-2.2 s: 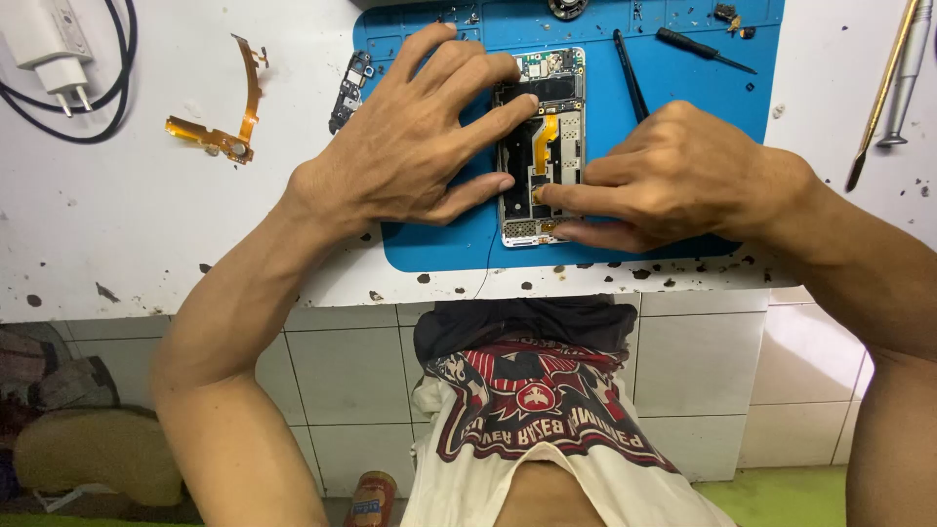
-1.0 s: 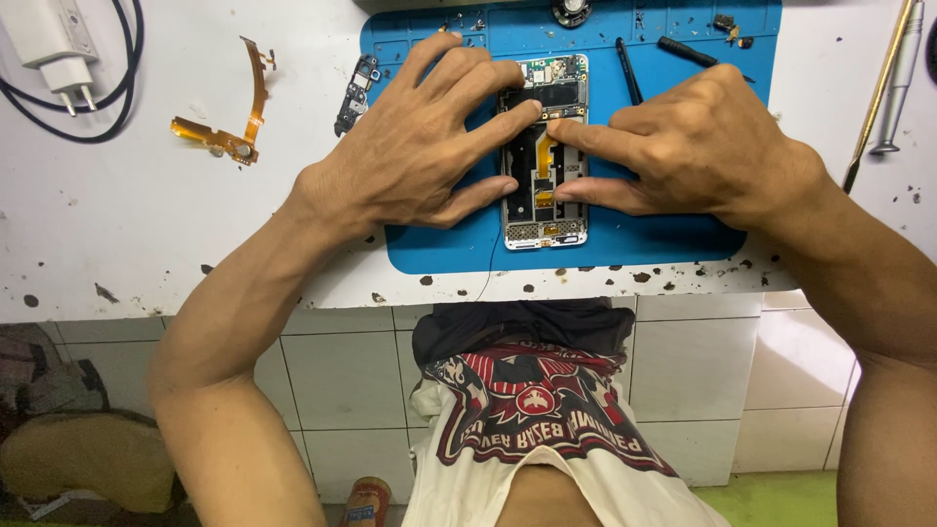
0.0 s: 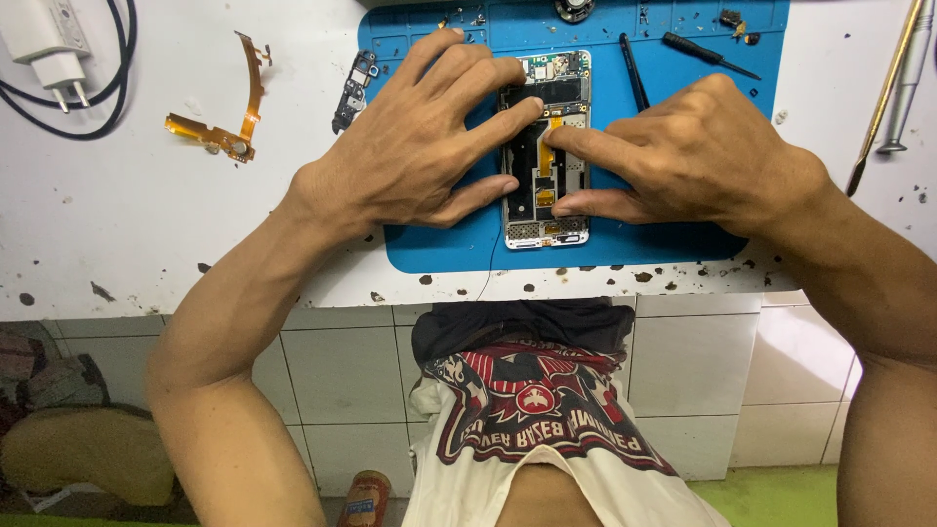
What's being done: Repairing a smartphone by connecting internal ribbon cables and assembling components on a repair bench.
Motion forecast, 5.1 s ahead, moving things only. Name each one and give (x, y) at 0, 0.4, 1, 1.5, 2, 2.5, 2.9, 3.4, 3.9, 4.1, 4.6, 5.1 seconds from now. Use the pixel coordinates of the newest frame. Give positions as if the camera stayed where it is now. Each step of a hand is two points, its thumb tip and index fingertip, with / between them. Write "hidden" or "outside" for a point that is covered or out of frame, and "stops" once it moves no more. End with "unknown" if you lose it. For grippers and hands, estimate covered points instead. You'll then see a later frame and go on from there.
left hand: (523, 185)/(535, 105) (525, 184)/(532, 105) (520, 183)/(533, 106) (523, 182)/(533, 106) (522, 186)/(535, 109) (521, 182)/(533, 110) (517, 176)/(518, 111) (516, 160)/(517, 107) (421, 52)/(445, 38) (425, 51)/(443, 43) (496, 213)/(512, 127) (497, 210)/(509, 130)
right hand: (561, 217)/(560, 138) (564, 217)/(569, 136) (566, 262)/(554, 200) (560, 243)/(553, 172) (570, 194)/(571, 127) (571, 169)/(565, 112) (614, 118)/(596, 79) (625, 113)/(592, 95) (691, 30)/(703, 16) (714, 13)/(736, 11) (723, 76)/(739, 35) (704, 63)/(722, 39)

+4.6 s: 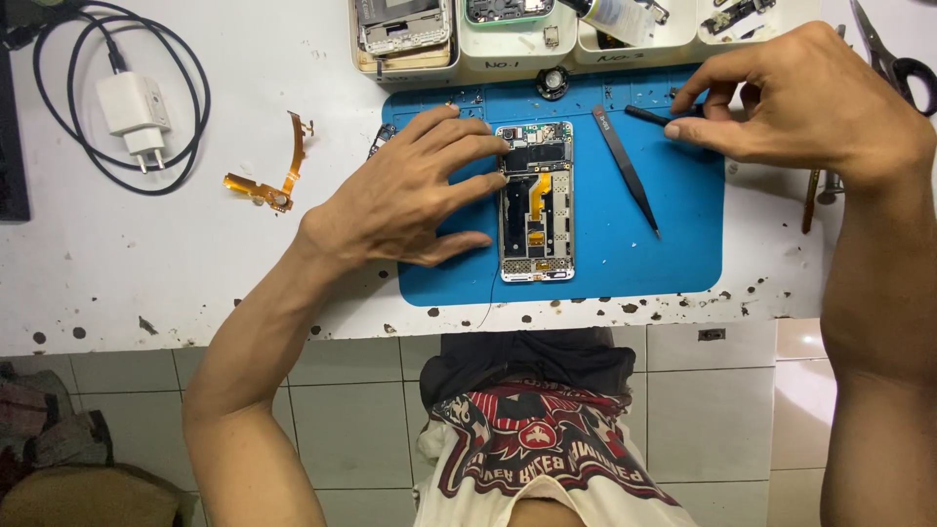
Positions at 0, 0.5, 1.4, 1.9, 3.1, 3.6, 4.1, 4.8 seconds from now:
small black screwdriver: (659, 120) (655, 118) (672, 50) (675, 47) (641, 82) (645, 95) (696, 56) (610, 101)
left hand: (494, 249)/(505, 178) (495, 247)/(503, 181) (565, 184)/(565, 114) (570, 181)/(569, 115) (546, 165)/(539, 120) (507, 72)/(509, 44) (471, 47)/(486, 40) (479, 38)/(488, 32)
right hand: (679, 137)/(689, 106) (662, 127)/(676, 109) (670, 69)/(664, 50) (651, 76)/(640, 54) (630, 86)/(633, 72) (636, 77)/(637, 72) (645, 40)/(676, 40) (559, 73)/(584, 35)

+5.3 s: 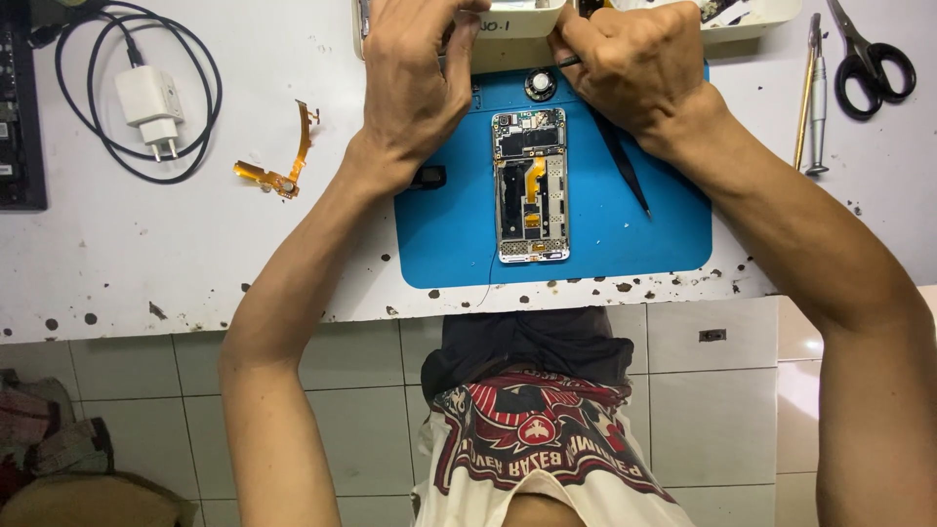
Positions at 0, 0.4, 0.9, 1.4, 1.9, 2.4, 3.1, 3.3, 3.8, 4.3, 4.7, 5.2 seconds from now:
small black screwdriver: (568, 62) (610, 72) (735, 51) (718, 118) (727, 167) (694, 146) (616, 136) (620, 142) (626, 150) (634, 144) (638, 130) (668, 110)
orange flex cable with silver connector: hidden (537, 46) (625, 51) (635, 94) (632, 118) (615, 124) (556, 177) (554, 180) (554, 188) (560, 182) (533, 136) (532, 132)
small square camera module: hidden hidden hidden hidden (646, 145) (639, 142) (565, 164) (560, 169) (567, 178) (576, 173) (580, 166) (584, 158)
round vibration motor with thin wires: hidden hidden hidden hidden (652, 161) (614, 161) (560, 162) (565, 170) (551, 156) (537, 142) (524, 129) (523, 117)
left hand: (469, 22)/(476, 10) (468, 20)/(474, 6) (482, 32)/(485, 23) (490, 39)/(482, 41) (468, 54)/(479, 20) (467, 75)/(477, 55) (539, 151)/(553, 144) (542, 150)/(556, 144) (551, 165)/(555, 165) (549, 163)/(569, 149) (513, 120)/(522, 103) (512, 112)/(520, 91)
right hand: (546, 28)/(560, 8) (571, 52)/(581, 51) (660, 46)/(675, 27) (662, 96)/(679, 79) (681, 185)/(681, 137) (657, 165)/(645, 135) (583, 141)/(568, 175) (584, 153)/(562, 182) (575, 192)/(568, 182) (579, 176)/(571, 173) (589, 159)/(585, 156) (597, 130)/(590, 118)

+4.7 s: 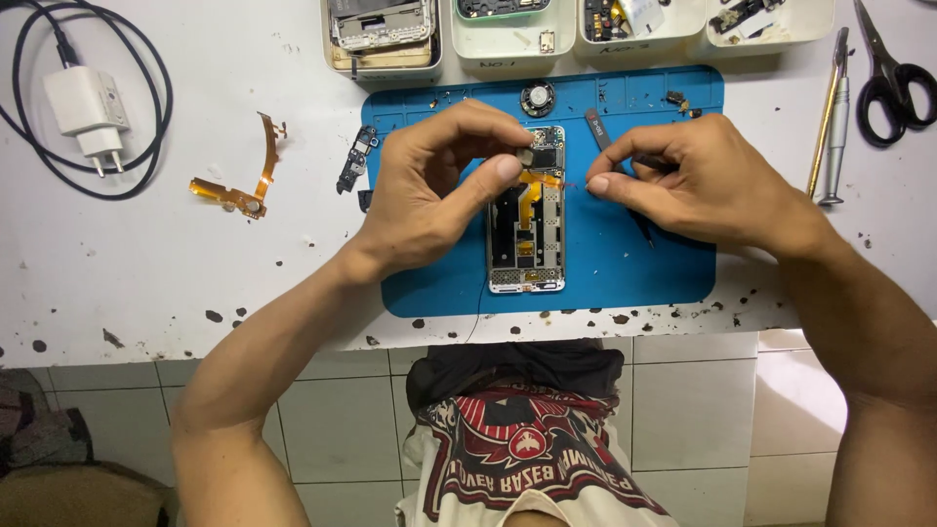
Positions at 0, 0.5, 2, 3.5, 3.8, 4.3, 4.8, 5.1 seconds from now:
small black screwdriver: (650, 161) (686, 145) (658, 167) (715, 129) (665, 195) (645, 195) (668, 182) (674, 172)
orange flex cable with silver connector: (536, 174) (535, 168) (548, 207) (483, 192) (515, 229) (524, 205) (537, 172) (539, 169)
round vibration motor with thin wires: (524, 157) (523, 142) (568, 172) (652, 161) stops
left hand: (515, 161)/(526, 140) (514, 151)/(524, 127) (544, 174)/(557, 170) (502, 151)/(509, 112) (537, 196)/(547, 170) (517, 219)/(547, 176) (495, 195)/(511, 155) (481, 193)/(504, 149)
right hand: (594, 190)/(589, 185) (605, 162)/(597, 147) (580, 180)/(579, 171) (671, 165)/(705, 153) (579, 231)/(571, 160) (573, 211)/(579, 182) (587, 198)/(597, 171) (593, 191)/(603, 160)

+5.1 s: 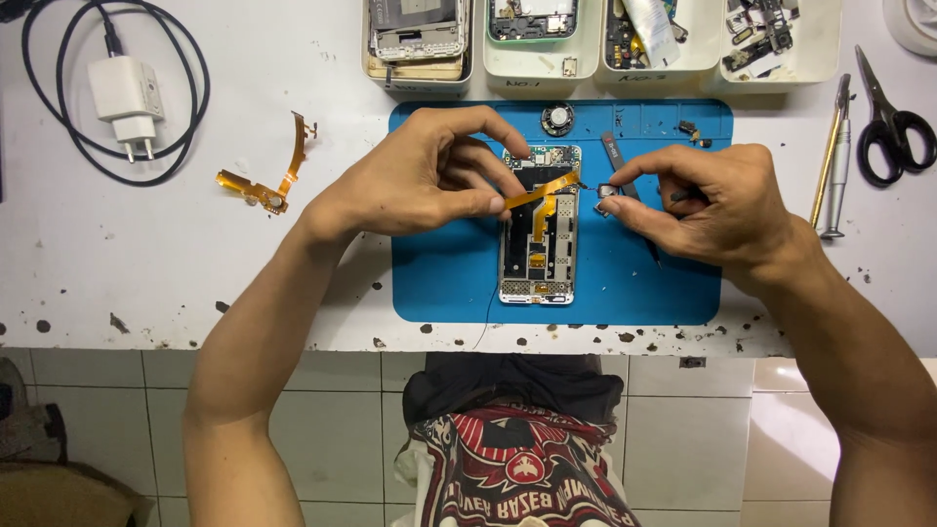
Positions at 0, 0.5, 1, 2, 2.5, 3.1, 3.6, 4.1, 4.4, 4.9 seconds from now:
small black screwdriver: (684, 195) (694, 187) (699, 189) (640, 210) (643, 214) (648, 187) (668, 180) (649, 199) (645, 205) (673, 227)
orange flex cable with silver connector: (555, 184) (555, 180) (568, 166) (557, 210) (570, 239) (618, 237) (604, 221) (587, 233) (587, 253) (612, 250)
left hand: (500, 201)/(526, 161) (500, 210)/(526, 162) (525, 196)/(545, 170) (558, 179)/(556, 155) (571, 204)/(573, 191) (577, 232)/(586, 225) (553, 209)/(582, 200) (572, 209)/(573, 202) (542, 199)/(555, 203) (473, 296)/(464, 278)
right hand: (605, 208)/(617, 180) (613, 193)/(629, 169) (615, 190)/(633, 163) (591, 204)/(571, 192) (570, 237)/(581, 210) (592, 198)/(600, 192) (607, 182)/(612, 168) (590, 222)/(579, 188) (587, 243)/(574, 208) (639, 288)/(620, 229)

